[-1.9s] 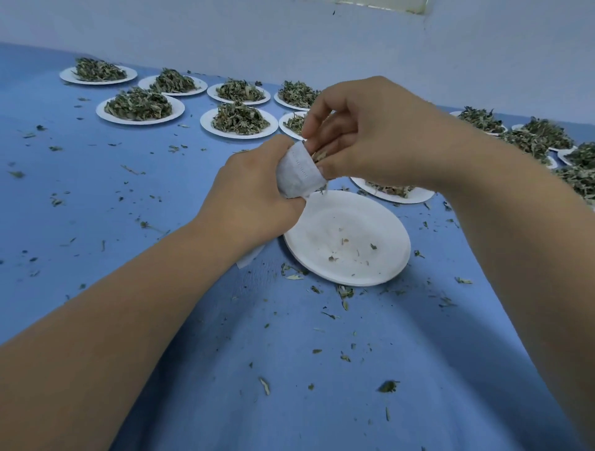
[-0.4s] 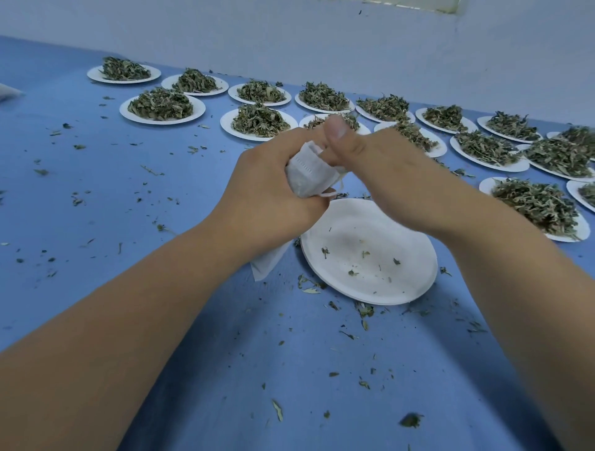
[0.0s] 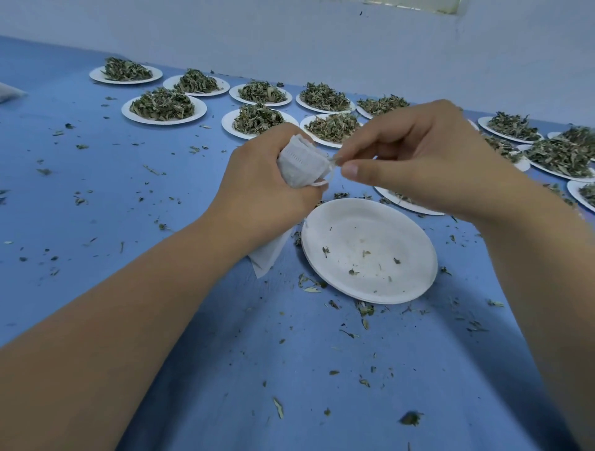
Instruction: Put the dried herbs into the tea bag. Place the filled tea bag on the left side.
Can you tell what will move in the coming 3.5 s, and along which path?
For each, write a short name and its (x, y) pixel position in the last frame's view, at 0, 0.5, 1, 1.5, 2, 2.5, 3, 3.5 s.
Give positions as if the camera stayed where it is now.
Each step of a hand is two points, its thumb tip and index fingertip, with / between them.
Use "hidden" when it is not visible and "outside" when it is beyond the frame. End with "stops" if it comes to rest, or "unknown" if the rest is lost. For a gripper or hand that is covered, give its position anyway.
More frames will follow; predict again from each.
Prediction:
white fabric tea bag: (301, 167) (306, 173) (316, 181) (311, 183) (300, 171) (162, 110) outside outside
left hand: (327, 178)/(313, 159) (332, 187)/(318, 168) (336, 192)/(333, 164) (334, 184)/(327, 166) (323, 175)/(323, 143) (183, 70)/(158, 48) outside outside
right hand: (345, 170)/(340, 161) (337, 164)/(334, 155) (331, 167)/(337, 158) (347, 189)/(318, 170) (345, 162)/(319, 141) (148, 150)/(155, 121) outside/(0, 52) outside/(17, 69)

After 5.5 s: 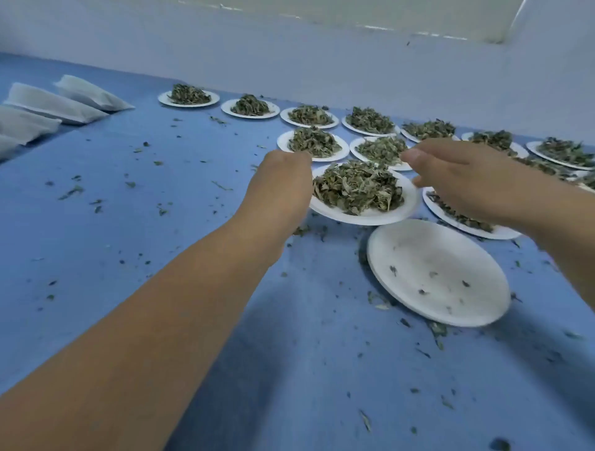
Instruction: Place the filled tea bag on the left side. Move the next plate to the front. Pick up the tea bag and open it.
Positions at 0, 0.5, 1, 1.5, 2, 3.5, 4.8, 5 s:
white paper plate: (361, 197) (452, 275) (438, 275) stops
pile of dried herbs: (358, 187) (445, 262) (429, 264) stops
white fabric tea bag: hidden hidden outside outside outside (312, 171) (362, 172) (381, 180)
left hand: (303, 159)/(309, 170) (391, 227)/(383, 220) (592, 228)/(569, 209) outside outside (307, 139)/(298, 126) (331, 195)/(362, 162) (351, 201)/(374, 175)
right hand: (408, 150)/(404, 167) (519, 249)/(493, 233) (594, 247)/(583, 239) outside outside (318, 171)/(317, 152) (385, 175)/(406, 213) (345, 212)/(361, 219)

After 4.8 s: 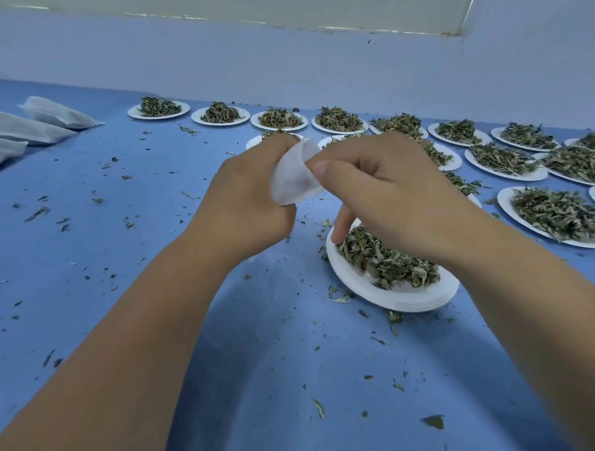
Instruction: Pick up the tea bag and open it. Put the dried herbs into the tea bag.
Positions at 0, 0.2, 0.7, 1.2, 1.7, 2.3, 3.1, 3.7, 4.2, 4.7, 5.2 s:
pile of dried herbs: (386, 259) (386, 259) (386, 259) (385, 250) (396, 239) (414, 229) (417, 223) (407, 240) (400, 242) (416, 242) (408, 233)
white fabric tea bag: (295, 175) (314, 180) (311, 191) (330, 223) (325, 224) (356, 225) (382, 219) (304, 216) (296, 222) (342, 201) (404, 206)
left hand: (284, 197)/(306, 164) (300, 201)/(319, 175) (304, 202)/(309, 180) (311, 235)/(338, 202) (308, 248)/(321, 195) (343, 243)/(355, 211) (375, 233)/(377, 210) (376, 245)/(379, 221) (374, 244)/(394, 203) (416, 241)/(457, 168) (408, 259)/(435, 141)
right hand: (319, 176)/(337, 210) (286, 212)/(308, 218) (337, 179)/(333, 192) (378, 251)/(366, 221) (401, 247)/(392, 212) (402, 231)/(396, 211) (394, 222)/(401, 211) (389, 233)/(403, 213) (402, 233)/(397, 221) (401, 229)/(391, 209) (404, 222)/(407, 204)

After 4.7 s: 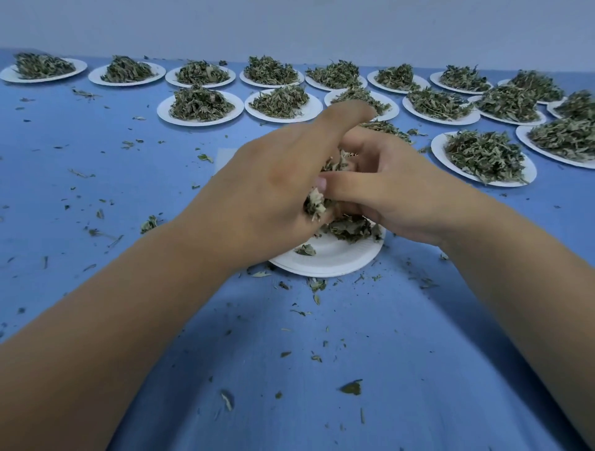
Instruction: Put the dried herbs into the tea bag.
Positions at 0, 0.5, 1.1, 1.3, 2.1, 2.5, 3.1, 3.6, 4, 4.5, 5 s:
pile of dried herbs: (327, 200) (322, 190) (324, 198) (323, 201) (306, 188) (319, 207) (325, 217) stops
white fabric tea bag: (226, 159) (307, 159) (315, 151) (314, 152) (286, 132) (289, 136) (314, 152) (304, 154) (301, 151) (298, 154) (295, 151)
left hand: (332, 198)/(364, 107) (324, 220)/(334, 74) (304, 179)/(302, 180) (305, 175)/(300, 183) (281, 154)/(277, 170) (307, 169)/(302, 179) (309, 182)/(306, 192) (297, 156)/(285, 164) (298, 161)/(292, 177) (288, 172)/(287, 159) (285, 181)/(306, 159)
right hand: (310, 186)/(301, 164) (317, 178)/(321, 157) (315, 177)/(326, 160) (311, 181)/(329, 163) (322, 167)/(331, 143) (312, 179)/(334, 170) (316, 176)/(332, 163) (311, 168)/(322, 166) (310, 169)/(320, 165) (303, 176)/(313, 170) (298, 186)/(316, 164)

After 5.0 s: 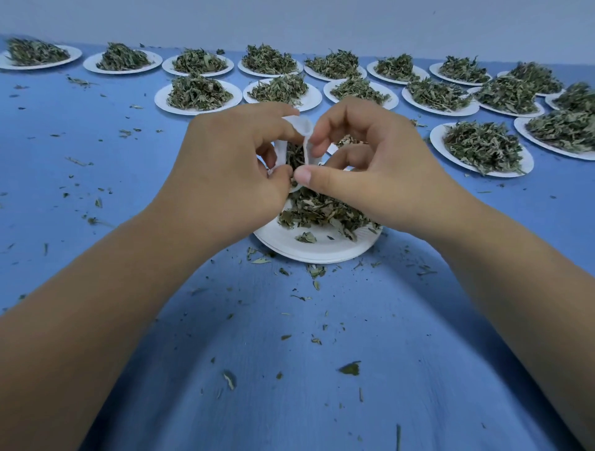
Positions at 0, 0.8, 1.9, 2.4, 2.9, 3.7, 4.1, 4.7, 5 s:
pile of dried herbs: (324, 208) (324, 208) (324, 208) (291, 202) (302, 204) (348, 176) (335, 96) (308, 135) (309, 140)
white fabric tea bag: (296, 138) (304, 141) (265, 125) (201, 88) (262, 133) (263, 131) (281, 142) (277, 151) (291, 166)
left hand: (285, 168)/(306, 146) (286, 170)/(310, 155) (266, 160)/(258, 110) (247, 124)/(213, 88) (261, 166)/(246, 147) (254, 164)/(247, 132) (287, 168)/(259, 139) (274, 173)/(261, 156) (301, 178)/(276, 162)
right hand: (298, 173)/(316, 151) (296, 167)/(322, 163) (277, 135)/(268, 109) (279, 226)/(269, 174) (286, 215)/(282, 204) (301, 166)/(333, 206) (352, 47)/(336, 62) (312, 116)/(297, 102) (295, 129)/(294, 107)

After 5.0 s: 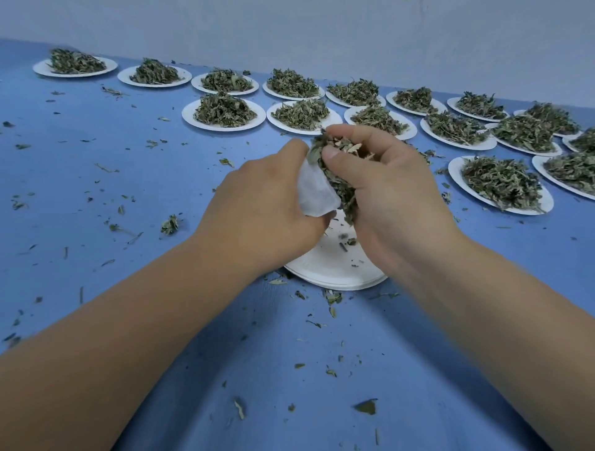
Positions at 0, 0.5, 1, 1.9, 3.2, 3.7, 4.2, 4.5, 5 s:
pile of dried herbs: (338, 167) (320, 185) (337, 180) (337, 194) (337, 195) (339, 190) (320, 199) (323, 201) (315, 191)
white fabric tea bag: (315, 189) (307, 193) (327, 194) hidden (338, 181) (320, 182) (311, 177) (314, 178) (306, 171)
left hand: (323, 202)/(301, 184) (307, 202)/(295, 189) (319, 201)/(333, 165) (348, 217)/(400, 108) (368, 222)/(381, 73) (327, 190)/(343, 138) (303, 187)/(314, 145) (311, 185)/(317, 148) (300, 171)/(306, 142)
right hand: (322, 154)/(324, 133) (331, 190)/(299, 158) (335, 190)/(349, 172) (331, 207)/(329, 190) (351, 200)/(336, 170) (341, 189)/(342, 164) (336, 194)/(321, 169) (335, 181)/(341, 176) (339, 200)/(357, 196)

